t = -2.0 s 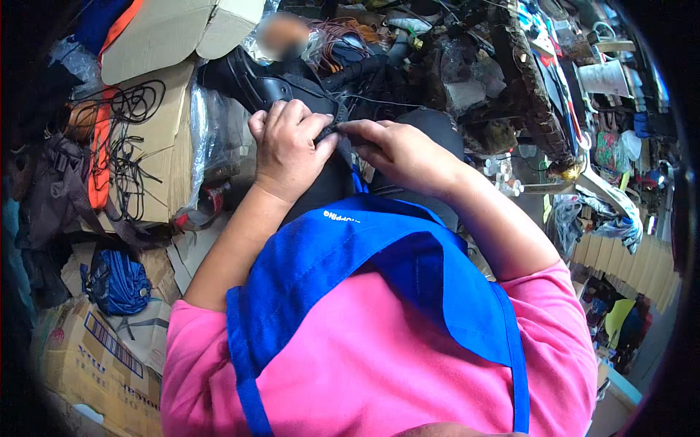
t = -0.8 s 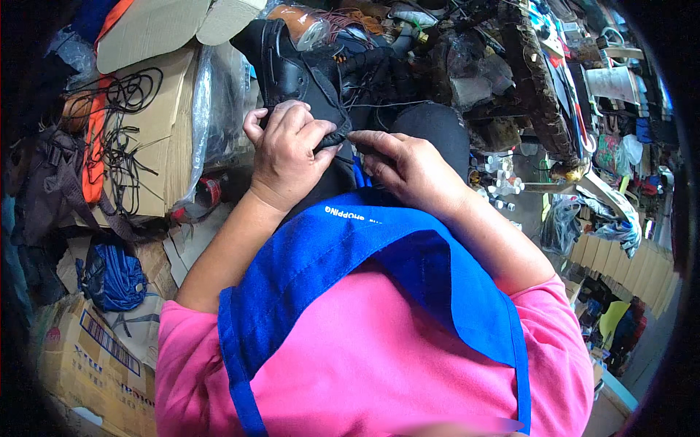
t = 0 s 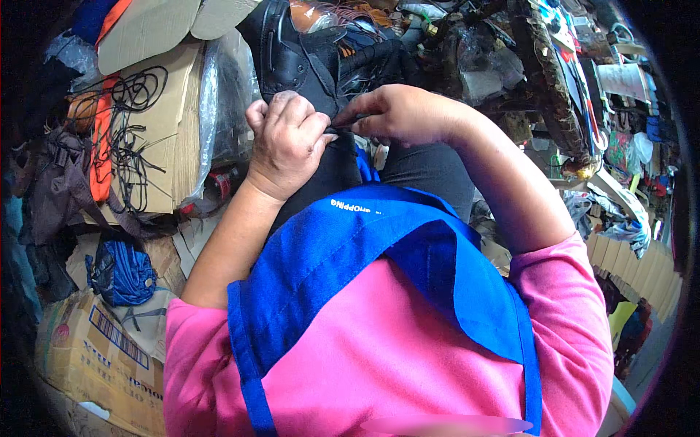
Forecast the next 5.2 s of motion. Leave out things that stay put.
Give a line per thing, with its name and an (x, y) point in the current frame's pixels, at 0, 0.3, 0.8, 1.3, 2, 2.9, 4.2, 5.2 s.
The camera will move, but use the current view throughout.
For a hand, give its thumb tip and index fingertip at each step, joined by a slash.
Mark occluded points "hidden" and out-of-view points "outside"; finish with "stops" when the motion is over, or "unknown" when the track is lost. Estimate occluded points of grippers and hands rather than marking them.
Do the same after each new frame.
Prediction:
black leather shoe upper: (293, 68) (302, 70) (303, 72) (298, 72) (287, 81) (318, 121) (304, 154) (303, 158)
black-handled awl: (348, 127) (376, 137) (381, 143) (368, 139) (368, 125) hidden (411, 104) hidden
left hand: (326, 139)/(323, 130) (338, 143)/(334, 121) (340, 138)/(334, 121) (340, 138)/(337, 122) (345, 140)/(338, 131) (349, 109)/(369, 88) (338, 107)/(341, 93) (342, 112)/(345, 100)
right hand: (360, 131)/(338, 122) (377, 148)/(360, 128) (383, 154)/(367, 129) (377, 151)/(362, 128) (384, 135)/(364, 119) (410, 116)/(395, 106) (407, 109)/(403, 112) (388, 106)/(377, 102)

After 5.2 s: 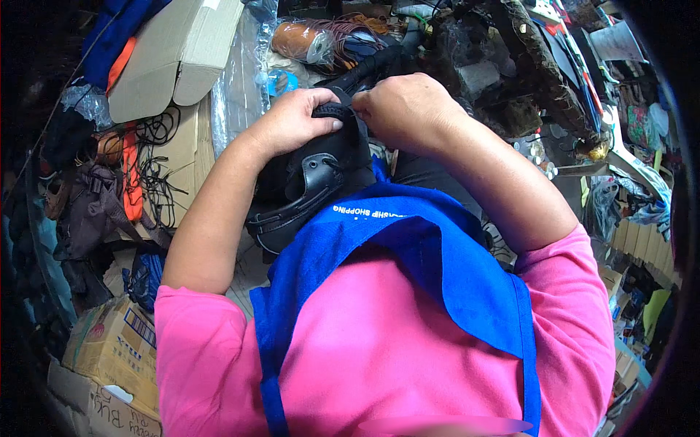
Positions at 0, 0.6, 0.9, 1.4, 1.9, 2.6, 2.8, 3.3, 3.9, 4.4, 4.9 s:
black leather shoe upper: (306, 173) (306, 172) (308, 183) (301, 171) (294, 166) (291, 170) (292, 170) (291, 170) (319, 135) (309, 109) (299, 108)
black-handled awl: hidden hidden hidden (383, 132) (430, 134) (398, 95) (391, 97) (387, 97) (387, 99) (378, 136) (355, 163)
left hand: (336, 126)/(338, 116) (336, 126)/(340, 116) (333, 124)/(331, 109) (316, 120)/(317, 108) (316, 123)/(322, 111) (317, 124)/(315, 110) (317, 126)/(314, 109) (322, 126)/(319, 110) (342, 178)/(339, 147) (296, 172)/(307, 147) (297, 174)/(295, 150)
right hand: (374, 116)/(367, 113) (365, 120)/(360, 115) (361, 122)/(357, 118) (370, 120)/(373, 133) (428, 126)/(405, 125) (384, 114)/(374, 108) (380, 101)/(370, 100) (373, 106)/(370, 105) (368, 115)/(372, 118) (374, 146)/(369, 146) (358, 173)/(341, 151)

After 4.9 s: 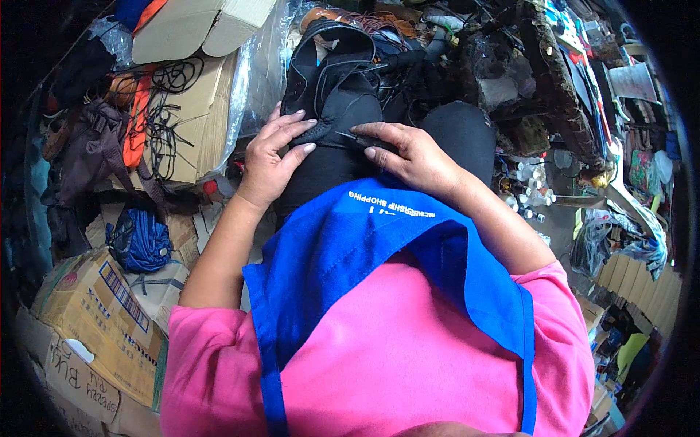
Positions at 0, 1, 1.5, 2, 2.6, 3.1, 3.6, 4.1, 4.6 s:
black leather shoe upper: (325, 82) (310, 83) (285, 100) (384, 53) (422, 83) (425, 116) (417, 127) (416, 124) (414, 114)
black-handled awl: (372, 143) (588, 83) (573, 68) (588, 89) (588, 89) hidden hidden hidden hidden
black sewing thread: (361, 70) (361, 70) hidden hidden (513, 157) (515, 162) (498, 160) (438, 99) (426, 84)
silver sewing needle: hidden hidden hidden hidden hidden hidden hidden (446, 107) (427, 119)
left hand: (310, 147)/(312, 122) (279, 153)/(287, 135) (272, 151)/(271, 138) (357, 136)/(355, 130) (411, 160)/(414, 156) (412, 182)/(422, 161) (433, 105)/(428, 97) (428, 104)/(418, 94) (409, 80)/(404, 71)
right hand: (372, 154)/(359, 130) (580, 87)/(590, 80) (569, 76)/(577, 70) (388, 133)/(408, 54) (610, 228)/(599, 208) unknown

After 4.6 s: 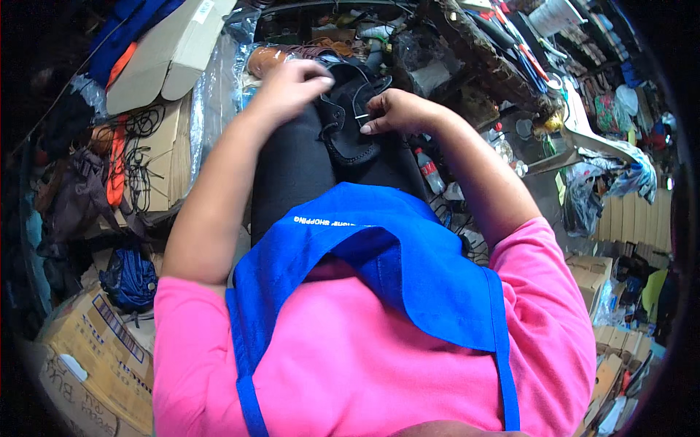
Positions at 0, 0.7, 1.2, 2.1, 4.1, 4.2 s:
black leather shoe upper: (348, 115) (355, 112) (351, 110) (369, 128) stops
black sewing thread: (357, 87) (313, 141) (314, 138) hidden hidden hidden
left hand: (329, 84)/(327, 79) (219, 106)/(247, 109) (331, 91)/(296, 92) (362, 113)/(369, 106) (373, 139)/(384, 134) (371, 139)/(382, 133)
right hand: (364, 134)/(371, 125) (371, 136)/(385, 130) (365, 140)/(377, 128) (396, 117)/(391, 115) (410, 141)/(397, 137) (405, 142)/(392, 136)

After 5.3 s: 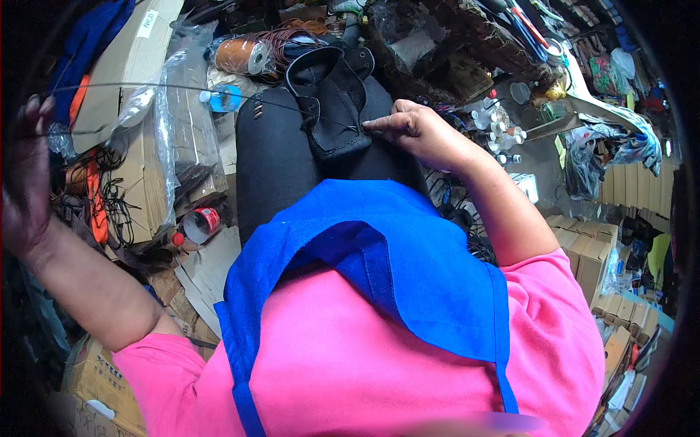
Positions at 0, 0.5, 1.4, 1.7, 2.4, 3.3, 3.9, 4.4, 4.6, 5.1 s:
black leather shoe upper: (330, 104) (329, 103) (331, 101) (334, 98) (333, 95) (334, 94) (331, 91) (334, 88) (336, 87) (328, 88)
black sewing thread: hidden hidden (224, 115) (227, 115) (227, 118) (225, 126) (233, 127) stops
silver sewing needle: hidden hidden (322, 142) (347, 129) (353, 129) (366, 125) (366, 120) (367, 117) (370, 117) (378, 116)
right hand: (394, 139)/(366, 126) (389, 141)/(367, 128) (395, 139)/(369, 127) (396, 125)/(370, 122) (391, 127)/(368, 124) (378, 131)/(366, 119) (367, 130)/(367, 125) (376, 118)/(377, 116) (374, 122)/(375, 121) (389, 123)/(396, 122)

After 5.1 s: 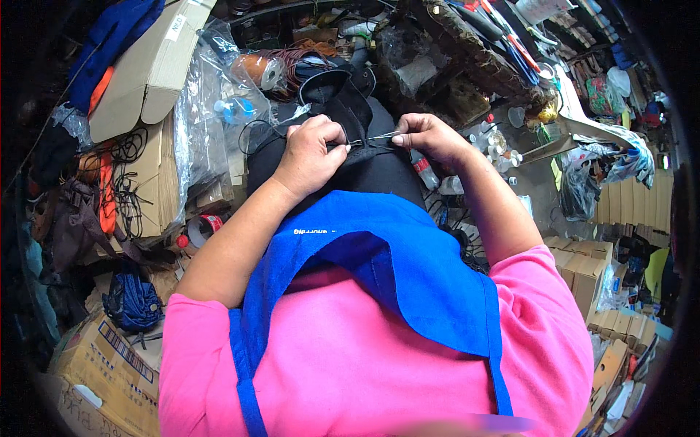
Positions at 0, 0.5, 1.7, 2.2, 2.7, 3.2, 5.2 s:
black sewing thread: (252, 133) (265, 124) (372, 143) (366, 136) (366, 134) (378, 137) (312, 148)
left hand: (343, 148)/(337, 146) (356, 139)/(353, 122) (340, 148)/(337, 141) (342, 149)/(340, 141) (329, 154)/(331, 145) (345, 149)/(349, 143) unknown
right hand: (392, 142)/(399, 142) (387, 135)/(387, 132) (395, 128)/(400, 127) (381, 135)/(377, 122) (394, 138)/(386, 124) (407, 112)/(408, 103) (518, 174)/(519, 170)

